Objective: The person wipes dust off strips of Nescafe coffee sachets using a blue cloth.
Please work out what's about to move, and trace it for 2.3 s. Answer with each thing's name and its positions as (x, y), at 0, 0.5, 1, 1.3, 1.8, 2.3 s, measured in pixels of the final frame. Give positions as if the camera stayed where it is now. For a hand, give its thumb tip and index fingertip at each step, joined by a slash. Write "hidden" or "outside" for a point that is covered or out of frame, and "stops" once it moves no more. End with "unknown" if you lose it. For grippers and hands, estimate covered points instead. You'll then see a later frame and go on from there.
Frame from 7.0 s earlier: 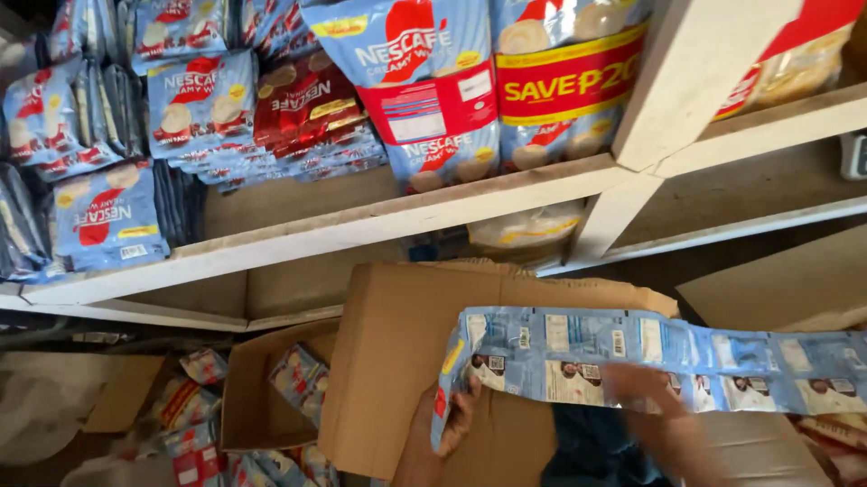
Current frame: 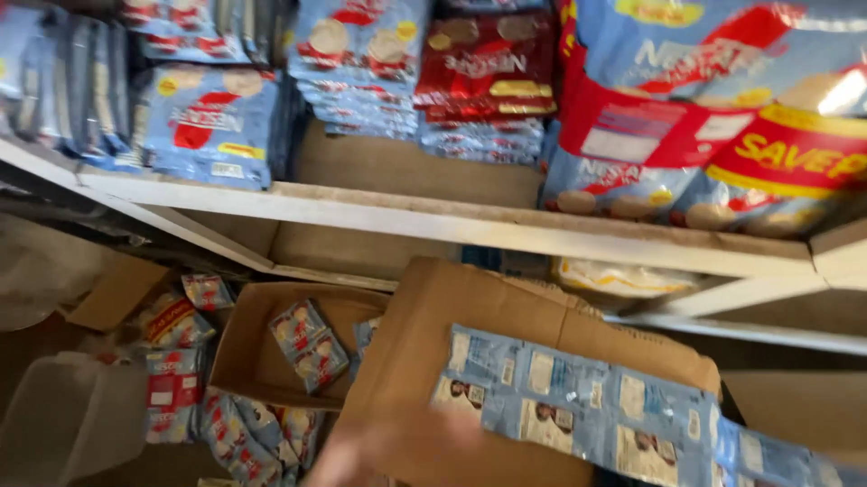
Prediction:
long strip of light blue Nescafe sachets: (650, 422) (608, 406) (515, 388) (570, 383) (557, 372) (576, 378)
dark blue cloth: hidden hidden (536, 379) (534, 353) (465, 345) (438, 371)

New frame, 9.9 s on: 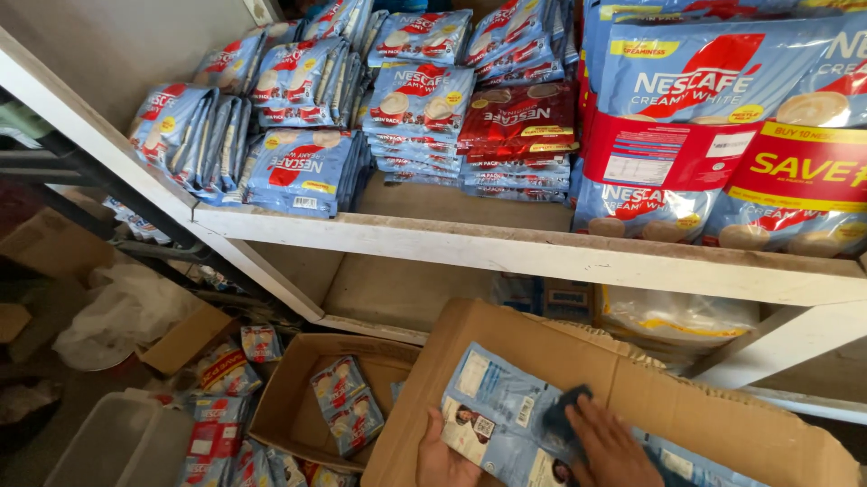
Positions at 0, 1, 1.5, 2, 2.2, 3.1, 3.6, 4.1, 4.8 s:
long strip of light blue Nescafe sachets: (637, 453) (624, 448) (621, 442) (630, 456) (630, 451) (589, 439) (608, 454) (624, 462) (614, 455)
dark blue cloth: (589, 436) (540, 408) (526, 408) (547, 422) (579, 444) (617, 444) (574, 436) (557, 438) (613, 469)
left hand: (429, 404)/(463, 389) (453, 432)/(483, 405) (445, 422)/(475, 405) (444, 428)/(471, 403) (442, 429)/(480, 411) (439, 421)/(476, 398) (457, 443)/(486, 419) (452, 433)/(486, 410) (429, 403)/(467, 375)
right hand: (578, 455)/(570, 405) (496, 397)/(490, 357) (483, 400)/(468, 374) (506, 414)/(497, 378) (546, 448)/(534, 404) (594, 457)/(593, 416) (532, 432)/(528, 390) (522, 435)/(515, 389) outside/(576, 440)

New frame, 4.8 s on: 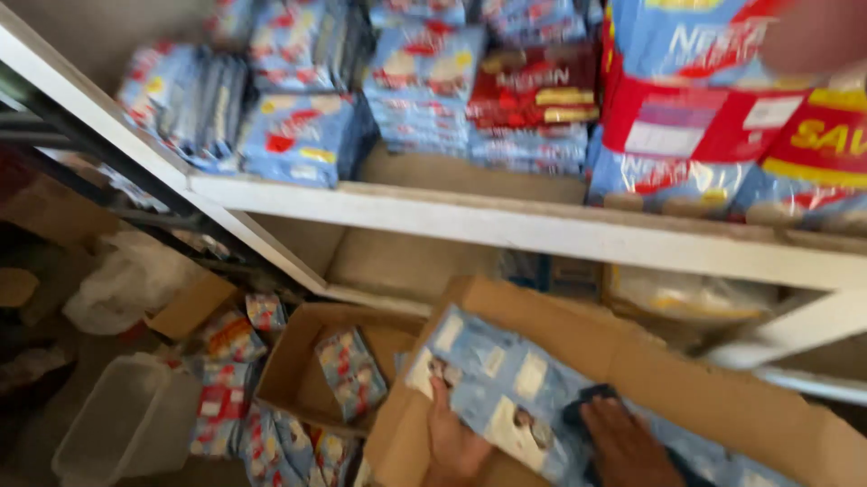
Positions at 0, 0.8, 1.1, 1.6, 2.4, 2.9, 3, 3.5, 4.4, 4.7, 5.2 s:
long strip of light blue Nescafe sachets: (623, 430) (674, 459) (710, 473) (648, 459) outside (663, 459) (662, 464) (687, 473) outside (686, 486) (671, 474)
dark blue cloth: (620, 440) (548, 434) (624, 481) (557, 450) (630, 463) (557, 470) (552, 448) (634, 456) (588, 447) (568, 454) (553, 458)
left hand: (433, 376)/(472, 348) (464, 387)/(484, 371) (456, 382)/(486, 367) (468, 401)/(501, 396) (457, 390)/(496, 373) (457, 397)/(482, 380) (459, 401)/(481, 386) (458, 396)/(492, 378) (480, 399)/(503, 391) (482, 398)/(503, 386) (469, 402)/(493, 390)
right hand: (594, 458)/(583, 411) (504, 428)/(495, 387) (581, 474)/(560, 427) (503, 431)/(496, 393) (577, 429)/(574, 386) (519, 466)/(516, 433) (498, 451)/(498, 411) (581, 429)/(579, 389) (538, 425)/(542, 385) (523, 439)/(518, 398) (506, 443)/(498, 401)

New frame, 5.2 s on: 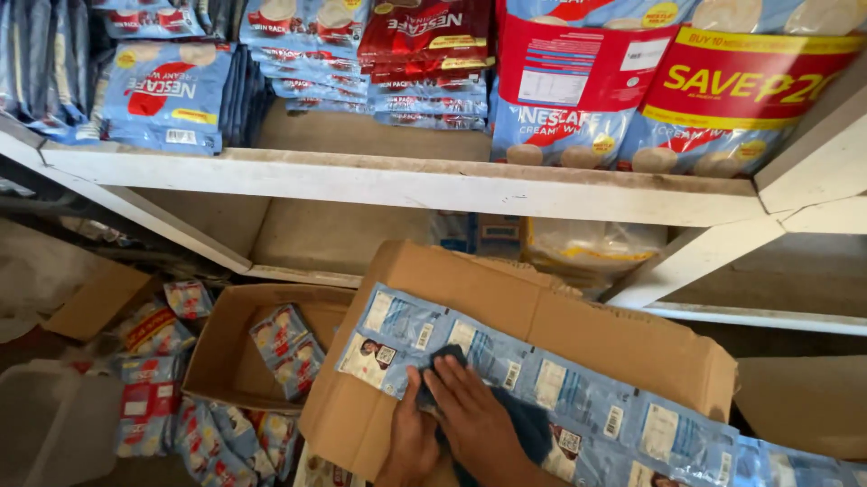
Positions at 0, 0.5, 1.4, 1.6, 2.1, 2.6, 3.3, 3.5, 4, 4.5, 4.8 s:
long strip of light blue Nescafe sachets: (596, 417) (597, 415) (598, 422) (602, 419) (611, 423) (609, 426) (597, 409) (586, 410) (580, 401) stops
dark blue cloth: (490, 417) (475, 390) (514, 411) (555, 416) (558, 443) (543, 408) (557, 431) (530, 428) (483, 349) (592, 414) (577, 430)
left hand: (410, 373)/(434, 359) (396, 372)/(423, 352) (412, 378)/(440, 363) (416, 377)/(441, 362) (415, 351)/(448, 340) (477, 404)/(480, 402) (392, 359)/(408, 341) (405, 358)/(430, 333) (402, 351)/(431, 329) stops
right hand: (445, 408)/(435, 369) (431, 381)/(424, 344) (469, 388)/(467, 352) (510, 397)/(507, 359) (518, 419)/(507, 383) (500, 379)/(501, 347) (510, 409)/(518, 368) (488, 404)/(489, 367) (444, 327)/(444, 295) (560, 379)/(566, 344) (540, 401)/(542, 363)

